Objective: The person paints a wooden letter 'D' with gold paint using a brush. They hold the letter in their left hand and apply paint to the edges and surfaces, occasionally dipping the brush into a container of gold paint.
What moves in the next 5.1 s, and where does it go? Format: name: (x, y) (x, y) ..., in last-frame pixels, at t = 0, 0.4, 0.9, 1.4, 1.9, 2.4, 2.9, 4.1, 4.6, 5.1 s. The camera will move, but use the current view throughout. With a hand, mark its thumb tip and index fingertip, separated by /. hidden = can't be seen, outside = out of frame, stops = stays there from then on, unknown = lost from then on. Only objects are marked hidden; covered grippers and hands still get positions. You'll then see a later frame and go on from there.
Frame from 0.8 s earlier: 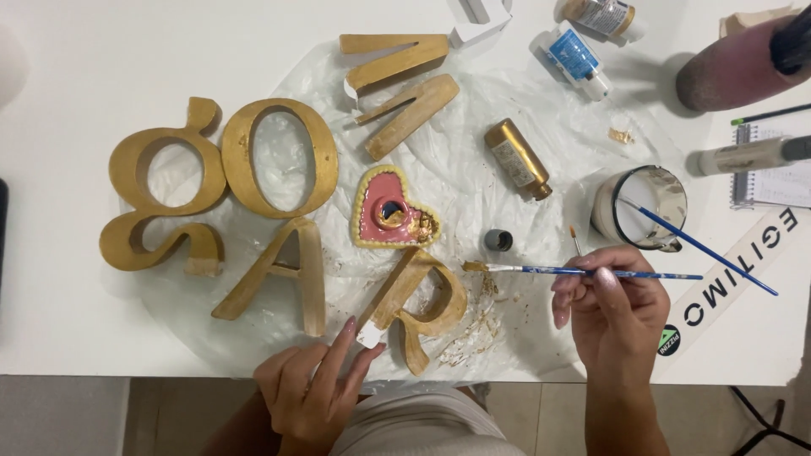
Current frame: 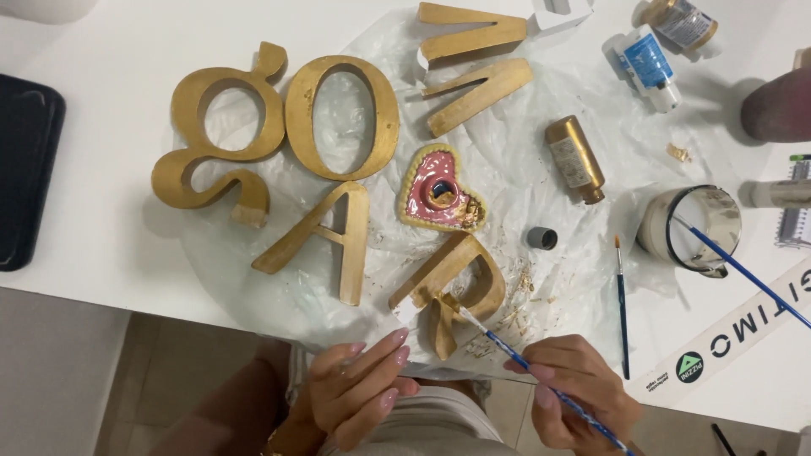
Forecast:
blue paintbrush with paint-speckled handle and white ferrule: (545, 381) (524, 382) (489, 388) (489, 379) (501, 363) (516, 357) (529, 347) (557, 337) (564, 333) (587, 303)
left hand: (418, 387)/(391, 393) (423, 386)/(391, 380) (402, 379)/(375, 380) (405, 377)/(377, 378) (403, 377)/(376, 374) (399, 370)/(376, 369) (402, 373)/(383, 368) (409, 372)/(395, 363) (407, 371)/(395, 361) (403, 374)/(387, 370)
right hand: (539, 383)/(543, 370) (511, 380)/(511, 365) (481, 391)/(473, 372) (486, 376)/(472, 356) (498, 357)/(484, 344) (512, 343)/(500, 335) (519, 337)/(511, 326) (552, 318)/(537, 308) (549, 312)/(537, 302) (554, 294)/(560, 293)

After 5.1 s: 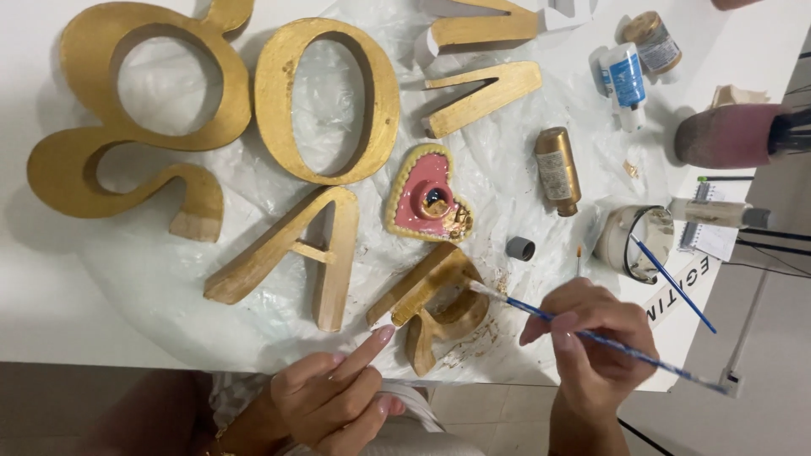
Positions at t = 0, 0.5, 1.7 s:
blue paintbrush with paint-speckled handle and white ferrule: (592, 336) (495, 385) (492, 395)
left hand: (400, 411)/(381, 408) (377, 430)/(360, 427) (376, 422)/(362, 420)
right hand: (558, 324)/(564, 323) (477, 378)/(472, 369) (481, 383)/(479, 376)

